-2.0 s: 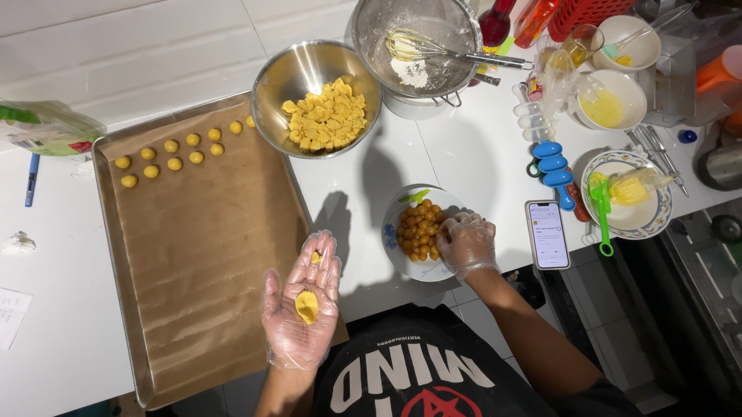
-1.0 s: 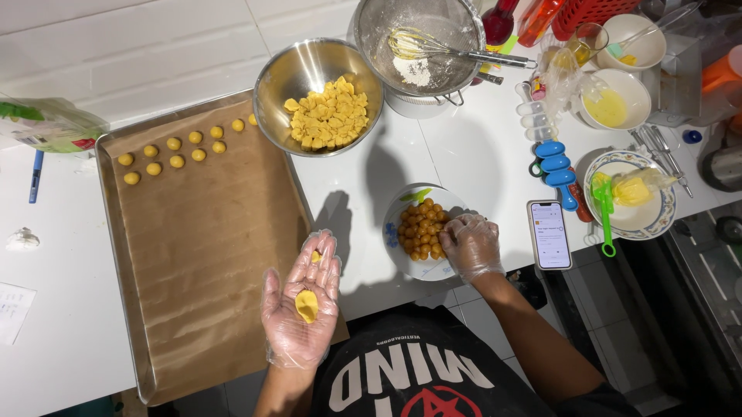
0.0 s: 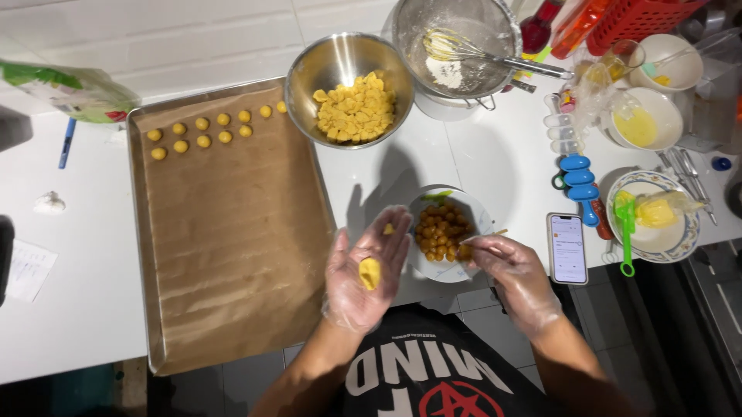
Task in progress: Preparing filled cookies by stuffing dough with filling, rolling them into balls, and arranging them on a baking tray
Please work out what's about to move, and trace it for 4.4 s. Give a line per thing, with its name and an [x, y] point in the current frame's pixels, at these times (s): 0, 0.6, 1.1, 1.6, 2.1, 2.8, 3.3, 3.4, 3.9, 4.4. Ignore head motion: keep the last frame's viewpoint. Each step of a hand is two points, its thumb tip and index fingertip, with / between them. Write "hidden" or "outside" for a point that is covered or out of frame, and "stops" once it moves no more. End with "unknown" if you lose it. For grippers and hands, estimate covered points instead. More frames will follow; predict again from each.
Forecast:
yellow dough piece for a filled cookie: [369, 273] [397, 272] [385, 274] [385, 280] [383, 288] [315, 302] [232, 332] [217, 343] [260, 332] [296, 316]
small scrap of yellow dough: [388, 229] [426, 223] [413, 219] [414, 227] [377, 252] [324, 290] [237, 326] hidden hidden hidden
orange-brown filling ball: [464, 251] hidden hidden [386, 277] [384, 286] [316, 298] [229, 330] [237, 328] [271, 320] [297, 314]
left hand: [341, 229]/[391, 210] [380, 217]/[434, 202] [376, 216]/[418, 197] [361, 224]/[423, 205] [353, 233]/[416, 209] [290, 245]/[339, 221] [209, 271]/[260, 243] [207, 276]/[258, 245] [227, 270]/[269, 228] [253, 255]/[298, 236]
right hand: [473, 256]/[467, 242] [410, 278]/[396, 267] [390, 343]/[388, 264] [440, 239]/[438, 213] [419, 246]/[420, 233] [334, 307]/[329, 291] [226, 405]/[241, 318] [225, 412]/[242, 321] [270, 340]/[268, 302] [291, 330]/[294, 300]

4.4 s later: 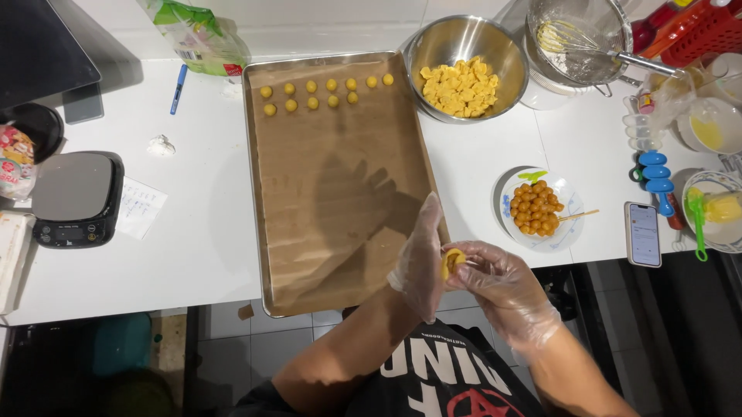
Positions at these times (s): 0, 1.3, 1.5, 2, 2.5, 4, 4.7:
yellow dough piece for a filled cookie: [452, 262] [454, 226] [457, 224] [456, 224] [455, 224] [454, 231] [465, 243]
left hand: [429, 200]/[434, 196] [458, 232]/[451, 214] [458, 233]/[454, 219] [451, 230]/[447, 213] [454, 231]/[450, 216] [450, 242]/[446, 215] [466, 249]/[467, 235]
right hand: [458, 272]/[449, 248] [460, 241]/[465, 217] [456, 242]/[462, 220] [451, 244]/[453, 222] [457, 241]/[459, 216] [464, 248]/[475, 225] [464, 255]/[467, 242]

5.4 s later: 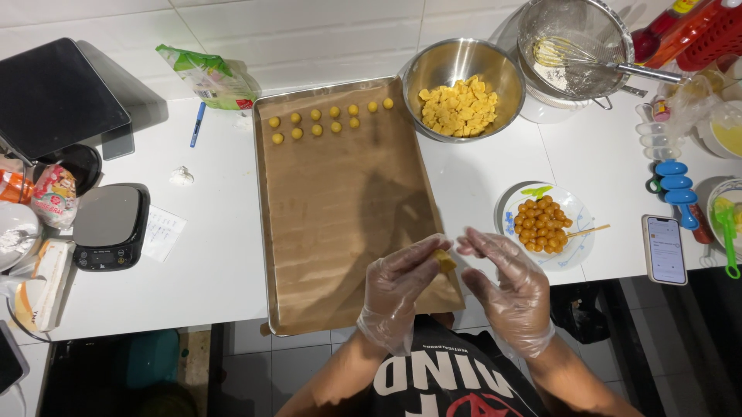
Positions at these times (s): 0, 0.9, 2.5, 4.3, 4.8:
left hand: [439, 267]/[437, 241] [444, 213]/[484, 198] [478, 200]/[466, 189] [339, 279]/[297, 291] outside/[276, 328]
right hand: [457, 275]/[469, 239] [436, 327]/[422, 228] [483, 258]/[457, 203] outside/[246, 342] [392, 332]/[342, 305]

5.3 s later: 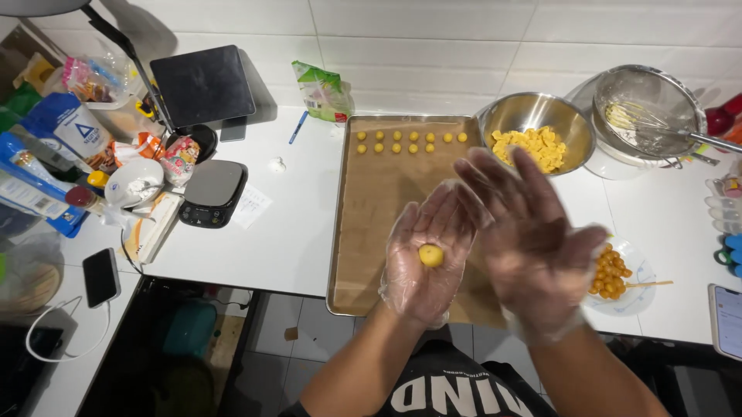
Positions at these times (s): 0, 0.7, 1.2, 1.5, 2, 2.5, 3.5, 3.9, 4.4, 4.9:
yellow dough piece for a filled cookie: [430, 255] [414, 272] [407, 269] [403, 267] [403, 260] [402, 253] [418, 255] [416, 267] [410, 268] [400, 280]
left hand: [412, 204]/[446, 185] [407, 240]/[422, 195] [355, 227]/[416, 201] [385, 221]/[416, 200] [347, 232]/[418, 199] [372, 231]/[395, 193] [396, 234]/[422, 201] [395, 231]/[422, 202] [382, 227]/[429, 205] [371, 232]/[433, 224]
right hand: [597, 242]/[513, 153] [420, 300]/[438, 254] [392, 279]/[397, 250] [421, 291]/[418, 222] [458, 336]/[438, 261] [419, 285]/[379, 203] [409, 265]/[416, 238] [414, 292]/[437, 241] [408, 289]/[423, 237] [394, 300]/[383, 262]

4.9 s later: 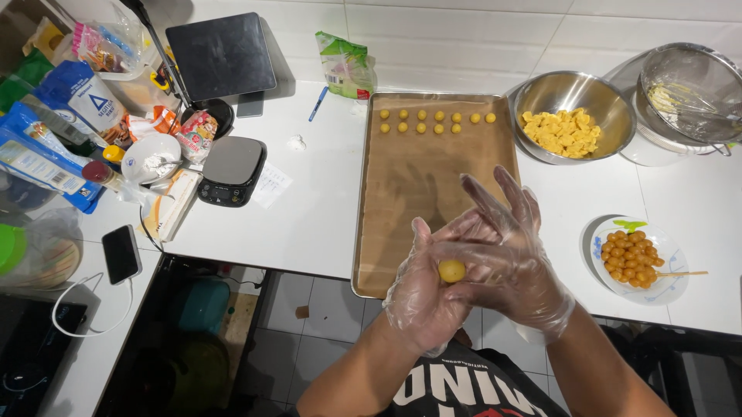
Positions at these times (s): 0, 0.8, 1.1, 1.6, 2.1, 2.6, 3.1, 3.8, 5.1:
yellow dough piece for a filled cookie: [452, 270] [447, 221] [459, 179] [462, 145] [446, 133] [441, 140] [450, 147] [445, 147] hidden
left hand: [419, 219]/[484, 212] [407, 188]/[458, 163] [415, 158]/[466, 134] [431, 130]/[477, 116] [432, 122]/[455, 108] [421, 121]/[455, 104] [426, 123]/[475, 115] [405, 146]/[446, 112] [335, 208]/[352, 192]
right hand: [449, 291]/[436, 251] [452, 254]/[464, 197] [477, 196]/[497, 165] [456, 168]/[460, 145] [447, 157]/[464, 134] [438, 166]/[457, 131] [440, 169]/[449, 137] [440, 165]/[460, 137] [476, 152]/[473, 137]

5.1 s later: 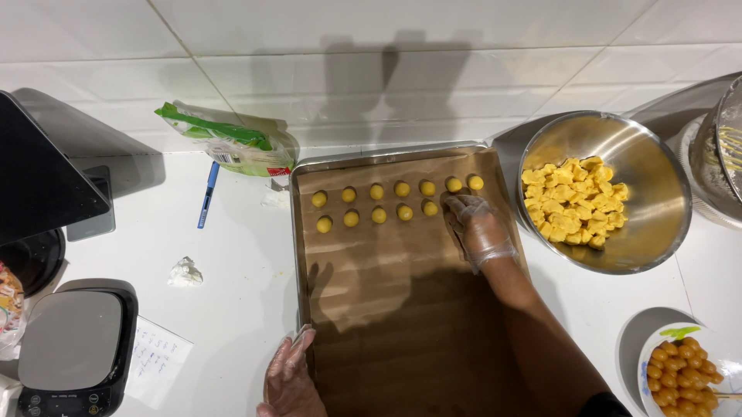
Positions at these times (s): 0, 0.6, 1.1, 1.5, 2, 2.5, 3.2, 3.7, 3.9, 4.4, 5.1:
left hand: [262, 406]/[286, 347] [287, 364]/[281, 345] [261, 392]/[280, 343] [255, 401]/[274, 345] [252, 403]/[272, 345] [242, 411]/[261, 354] outside/[255, 357] outside/[243, 367] outside/[243, 368] outside/[232, 375] outside/[225, 379]
right hand: [450, 214]/[444, 195] [454, 218]/[454, 195] [438, 222]/[440, 199] [424, 220]/[418, 200] [429, 225]/[422, 200] [408, 212]/[399, 206] [389, 218]/[383, 204] [382, 218]/[378, 205] [391, 220]/[389, 219] [355, 224]/[357, 208] [355, 230]/[349, 204]

